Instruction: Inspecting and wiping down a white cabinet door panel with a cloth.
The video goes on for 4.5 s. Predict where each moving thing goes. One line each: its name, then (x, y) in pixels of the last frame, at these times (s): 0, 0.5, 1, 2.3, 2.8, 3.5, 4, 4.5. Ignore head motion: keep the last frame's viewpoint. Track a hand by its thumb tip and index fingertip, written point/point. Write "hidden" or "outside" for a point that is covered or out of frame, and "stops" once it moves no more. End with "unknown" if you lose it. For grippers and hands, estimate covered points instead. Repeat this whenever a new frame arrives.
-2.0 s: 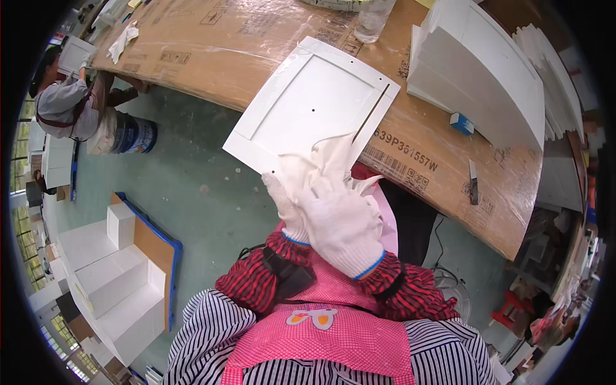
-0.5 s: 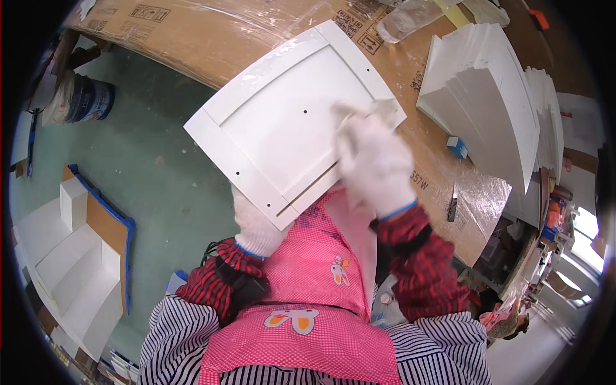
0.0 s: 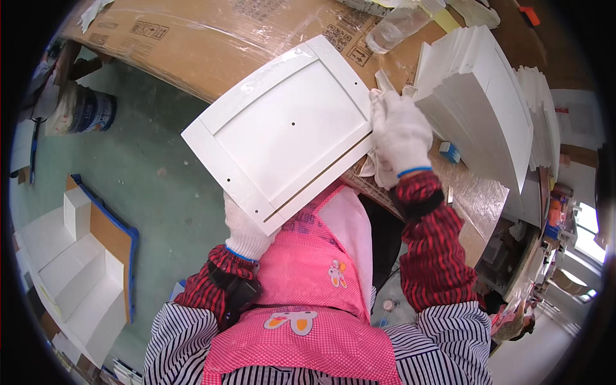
white cabinet door panel: (292, 127) (284, 129) (269, 131) (266, 132) (268, 129) (263, 129) (264, 127) (270, 118)
off-white wiping cloth: (387, 120) (348, 133) (379, 152) (363, 117) (364, 154) (364, 88) (370, 155) (372, 173)
left hand: (225, 183)/(254, 163) (228, 180)/(250, 162) (191, 182)/(207, 159) (309, 184)/(315, 170) (313, 179)/(318, 172) (310, 174)/(313, 175) (311, 178)/(310, 171) (311, 163)/(320, 171)
right hand: (359, 111)/(370, 109) (339, 117)/(352, 111) (356, 155)/(365, 149) (338, 118)/(344, 107) (333, 171)/(339, 150) (341, 98)/(346, 79) (329, 179)/(345, 152) (354, 165)/(360, 163)

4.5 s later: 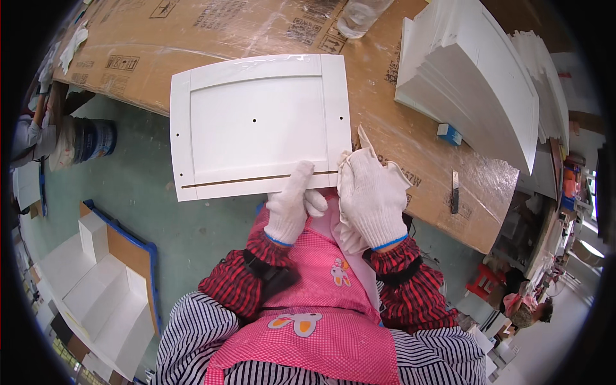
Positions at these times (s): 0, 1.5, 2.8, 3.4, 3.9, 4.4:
white cabinet door panel: (256, 124) (261, 115) (275, 174) (301, 163) (305, 159) (304, 142)
off-white wiping cloth: (368, 168) (367, 217) (318, 97) (332, 40) (314, 49) (263, 65)
left hand: (303, 164)/(315, 170) (304, 165)/(314, 179) (248, 184)/(244, 178) (269, 177)/(262, 170) (290, 163)/(279, 152) (297, 147)/(287, 138)
right hand: (347, 163)/(354, 159) (339, 223)/(350, 212) (327, 126)/(326, 109) (305, 61)/(308, 46) (291, 68)/(283, 45) (261, 76)/(253, 63)

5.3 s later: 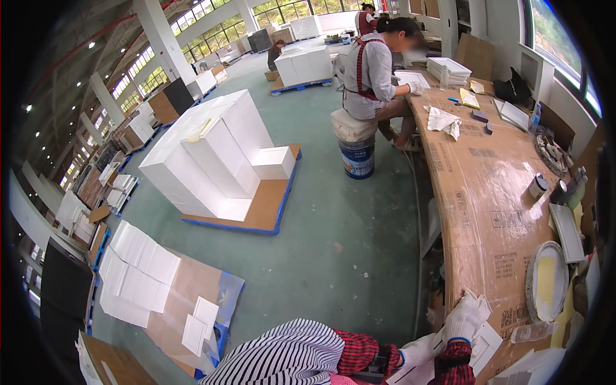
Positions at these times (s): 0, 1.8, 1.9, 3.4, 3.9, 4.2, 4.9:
off-white wiping cloth: (474, 303) (469, 294) (472, 294) outside hidden hidden hidden
small black-handled scraper blade: outside outside outside outside outside outside (449, 384)
left hand: (440, 349)/(443, 345) (434, 354)/(439, 343) (432, 353)/(437, 341) (439, 342)/(436, 336) (417, 358)/(414, 354) (414, 351)/(412, 334) (414, 348)/(413, 323)
right hand: (469, 299)/(474, 289) (469, 300)/(471, 295) (465, 298)/(468, 293) outside outside outside outside/(444, 384)

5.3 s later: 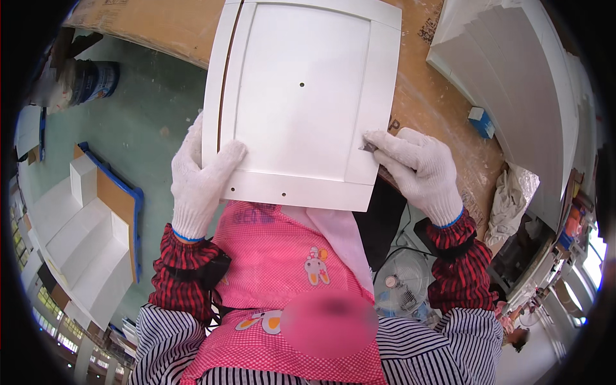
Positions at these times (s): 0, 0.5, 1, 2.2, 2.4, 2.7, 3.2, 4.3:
white cabinet door panel: (301, 90) (301, 93) (296, 93) (297, 92) (298, 91) (297, 90) (269, 120) (276, 108)
small black-handled scraper blade: (371, 147) (373, 146) (359, 151) (352, 179) (368, 78) (375, 57) (356, 60) (385, 105)
left hand: (238, 143)/(213, 116) (238, 145)/(215, 118) (239, 146)/(211, 119) (234, 145)/(211, 112) (232, 145)/(211, 110) (227, 145)/(213, 110) (205, 170)/(191, 130) (189, 185)/(162, 129)
right hand: (379, 155)/(371, 134) (380, 156)/(373, 132) (369, 162)/(358, 142) (362, 176)/(353, 159) (375, 88)/(366, 69) (378, 72)/(372, 54) (364, 78)/(356, 59) (384, 124)/(379, 104)

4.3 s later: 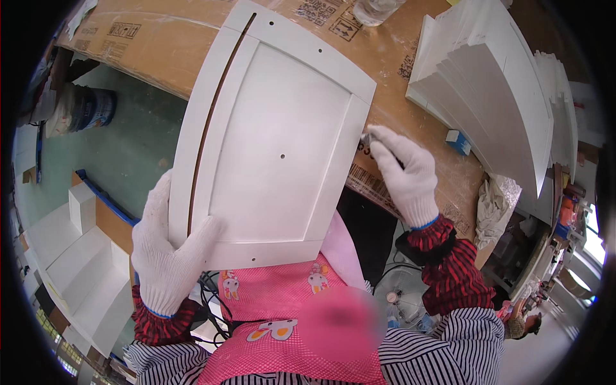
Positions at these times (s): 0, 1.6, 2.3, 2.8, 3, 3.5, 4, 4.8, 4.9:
white cabinet door panel: (277, 152) (269, 153) (269, 152) (276, 154) (295, 163) (307, 167) (318, 170) (330, 169) (302, 164)
small black-handled scraper blade: (368, 140) (352, 99) (347, 96) (346, 164) (370, 113) (371, 106) (371, 100) (354, 187) (351, 199)
left hand: (208, 221)/(179, 172) (205, 211)/(178, 168) (207, 201)/(186, 163) (207, 224)/(177, 174) (222, 257)/(190, 186) (232, 272)/(206, 200) (245, 289)/(221, 209) (253, 282)/(223, 188) (222, 267)/(182, 183)
right hand: (368, 157)/(363, 140) (357, 125)/(347, 109) (357, 107)/(347, 96) (355, 179)/(345, 164) (383, 123)/(372, 108) (362, 188)/(346, 170) (386, 112)/(374, 97) (347, 247)/(333, 232) (366, 206)/(359, 195)

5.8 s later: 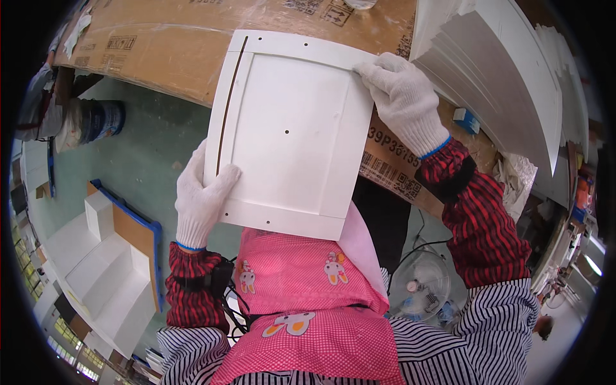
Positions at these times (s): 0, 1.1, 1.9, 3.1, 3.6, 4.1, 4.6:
white cabinet door panel: (286, 132) (284, 132) (304, 127) (333, 156) stops
small black-handled scraper blade: (359, 72) hidden (388, 220) (414, 192) (383, 218) (353, 242) (353, 241)
left hand: (233, 167)/(216, 140) (229, 164)/(213, 136) (262, 173)/(258, 171) (326, 213)/(351, 234) (324, 213)/(342, 238) (328, 214)/(343, 238) (331, 217)/(343, 242)
right hand: (370, 84)/(359, 73) (362, 165)/(344, 153) (389, 229)/(387, 213) (416, 200)/(415, 184) (346, 262)/(338, 246) (355, 253)/(350, 238) (359, 250)/(354, 236)

